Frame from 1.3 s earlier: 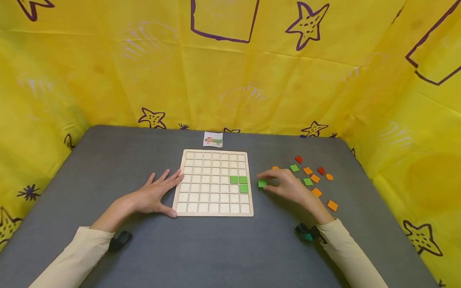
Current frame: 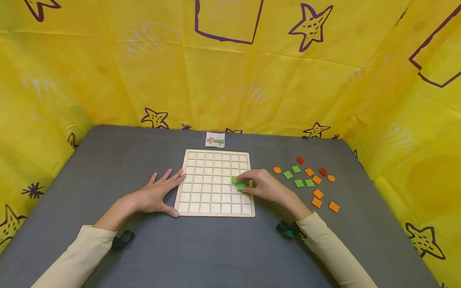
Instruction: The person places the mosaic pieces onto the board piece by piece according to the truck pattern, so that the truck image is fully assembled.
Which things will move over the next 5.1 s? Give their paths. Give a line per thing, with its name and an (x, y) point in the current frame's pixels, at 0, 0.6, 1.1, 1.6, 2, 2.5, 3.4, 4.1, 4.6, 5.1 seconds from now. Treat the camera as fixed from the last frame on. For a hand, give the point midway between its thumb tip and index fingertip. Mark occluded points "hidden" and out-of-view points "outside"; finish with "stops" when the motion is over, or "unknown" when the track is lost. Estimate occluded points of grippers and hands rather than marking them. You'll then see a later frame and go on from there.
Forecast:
right hand: (236, 188) (231, 191) (231, 191) (232, 191) (238, 190) (247, 188) (270, 184) (286, 183) (294, 183) (296, 184)

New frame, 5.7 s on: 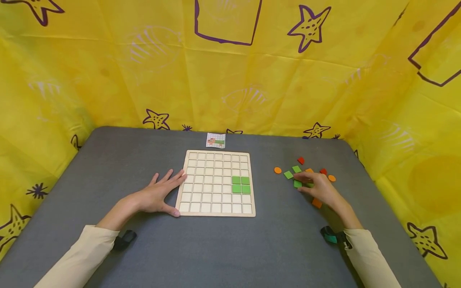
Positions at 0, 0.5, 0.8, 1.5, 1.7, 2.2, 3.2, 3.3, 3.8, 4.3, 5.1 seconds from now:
green square tile: (297, 184) (296, 182) (292, 181) (280, 179) (276, 179) (262, 176) (237, 176) (237, 176) (229, 178) stops
right hand: (294, 185) (292, 182) (288, 180) (277, 178) (273, 179) (258, 176) (232, 176) (231, 177) (224, 179) (221, 181) (226, 180)

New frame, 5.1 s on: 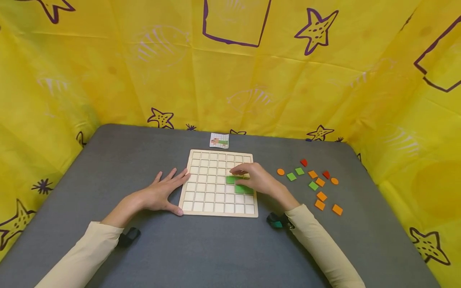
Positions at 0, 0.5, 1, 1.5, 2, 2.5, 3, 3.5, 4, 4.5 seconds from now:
green square tile: (291, 177) (291, 177) (291, 177) (291, 177) (291, 177) (292, 177) (292, 178) (290, 177) (282, 176) (275, 175)
right hand: (230, 180) (242, 177) (258, 173) (270, 173) (281, 174) (286, 177) (289, 178) (286, 177) (278, 176) (272, 176)

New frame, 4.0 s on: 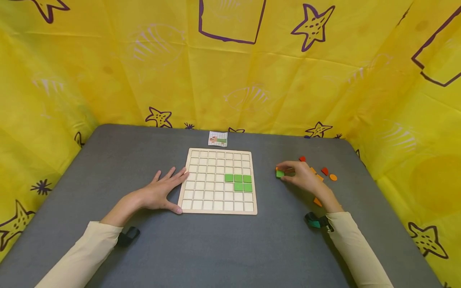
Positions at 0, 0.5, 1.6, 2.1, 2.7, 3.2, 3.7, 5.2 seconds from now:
green square tile: (280, 174) (274, 173) (252, 170) (242, 171) (231, 174) (223, 177) stops
right hand: (277, 174) (270, 173) (248, 170) (238, 172) (227, 175) (219, 179) (214, 180) (223, 178)

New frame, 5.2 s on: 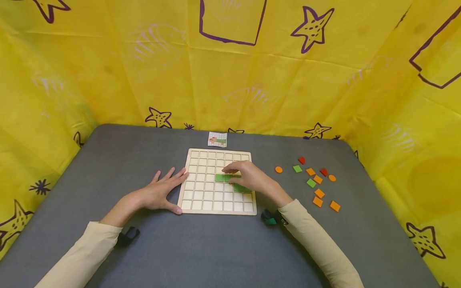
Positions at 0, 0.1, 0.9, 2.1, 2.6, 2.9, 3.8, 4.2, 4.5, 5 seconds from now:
green square tile: (297, 169) (297, 169) (297, 169) (297, 169) (298, 168) (299, 168) (295, 169) (287, 169) (282, 169) (272, 171)
right hand: (223, 178) (226, 178) (260, 170) (289, 168) (294, 168) (296, 168) (292, 169) (284, 169) (279, 169) (269, 172)

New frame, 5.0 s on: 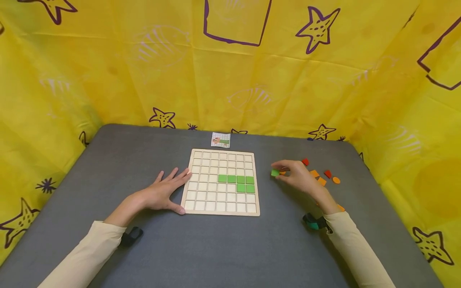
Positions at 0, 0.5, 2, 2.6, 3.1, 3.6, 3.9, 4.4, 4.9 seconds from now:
green square tile: (275, 173) (266, 178) (235, 185) (231, 187) stops
right hand: (272, 173) (263, 178) (231, 187) (226, 190) (225, 191) (237, 188) (250, 185) (269, 181) (285, 182)

